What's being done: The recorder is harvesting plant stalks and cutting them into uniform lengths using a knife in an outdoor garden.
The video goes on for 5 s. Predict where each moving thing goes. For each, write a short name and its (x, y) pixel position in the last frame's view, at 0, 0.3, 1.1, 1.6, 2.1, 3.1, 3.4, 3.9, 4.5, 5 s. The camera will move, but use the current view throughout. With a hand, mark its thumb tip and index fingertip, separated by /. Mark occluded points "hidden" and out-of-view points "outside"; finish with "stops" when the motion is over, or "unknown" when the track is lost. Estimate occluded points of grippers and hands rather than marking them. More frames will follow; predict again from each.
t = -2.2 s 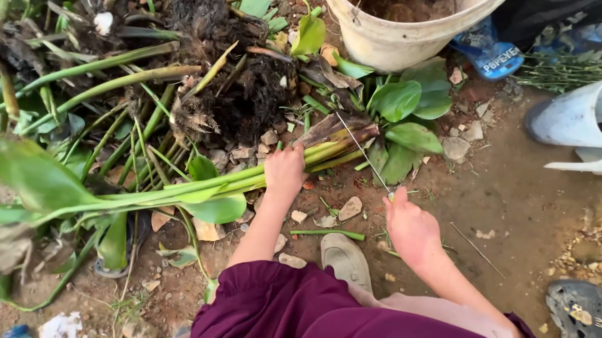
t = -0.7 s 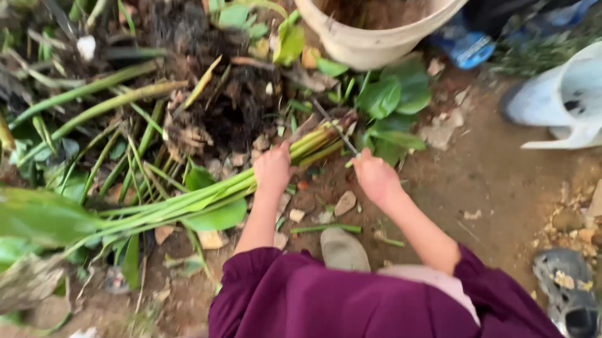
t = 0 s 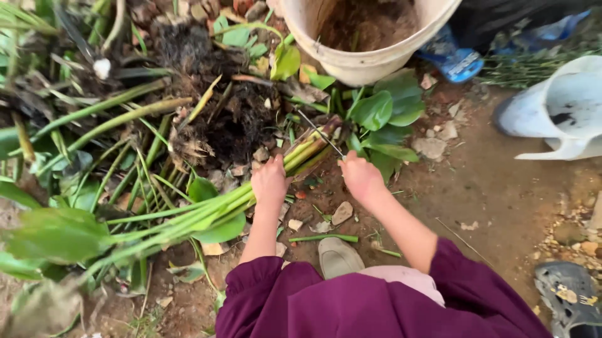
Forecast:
knife with yellow and white handle: (333, 146) (335, 144) (318, 146) (326, 151) (326, 151) (331, 159) (327, 162) (325, 162) (330, 169) (322, 163)
bunch of long green leafy stalks: (216, 207) (201, 200) (178, 197) (218, 155) (233, 156) (185, 185) (234, 178) (185, 188) (184, 191) (187, 194)
left hand: (291, 179)/(280, 165) (282, 179)/(272, 162) (259, 174)/(242, 154) (272, 155)/(257, 134) (278, 161)/(268, 143) (266, 177)/(259, 154) (268, 177)/(263, 157) (264, 162)/(265, 149) (266, 171)/(268, 149) (267, 174)/(270, 149)
right hand: (342, 159)/(354, 161) (347, 160)/(353, 164) (327, 180)/(353, 166) outside outside (328, 188)/(336, 186) (331, 189)/(335, 191) (335, 186)/(346, 187) (337, 192)/(347, 189) (331, 184)/(342, 188)

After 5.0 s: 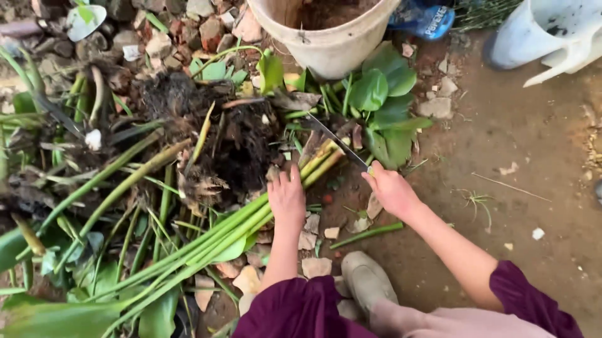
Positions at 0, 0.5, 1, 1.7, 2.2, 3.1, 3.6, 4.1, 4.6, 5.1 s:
knife with yellow and white handle: (350, 152) (343, 144) (337, 151) (377, 115) (348, 160) (341, 154) (344, 152) (343, 162) (327, 147) (337, 152)
bunch of long green leafy stalks: (226, 233) (232, 229) (228, 235) (244, 222) (240, 226) (235, 226) (242, 220) stops
left hand: (296, 186)/(291, 160) (294, 183)/(292, 160) (290, 187)/(279, 163) (308, 167)/(293, 148) (302, 165)/(298, 138) (308, 160)/(299, 137) (329, 155)/(301, 134) (308, 159)/(301, 138) (309, 157)/(303, 136) (311, 160)/(306, 140)
right hand: (366, 172)/(377, 172) (357, 162)/(369, 160) (352, 169)/(362, 165) (388, 139)/(404, 143) (368, 187)/(379, 183) (365, 182)/(376, 180) (368, 180)/(379, 178) (368, 190)/(381, 187) (349, 170)/(360, 168) (355, 177)/(365, 173)

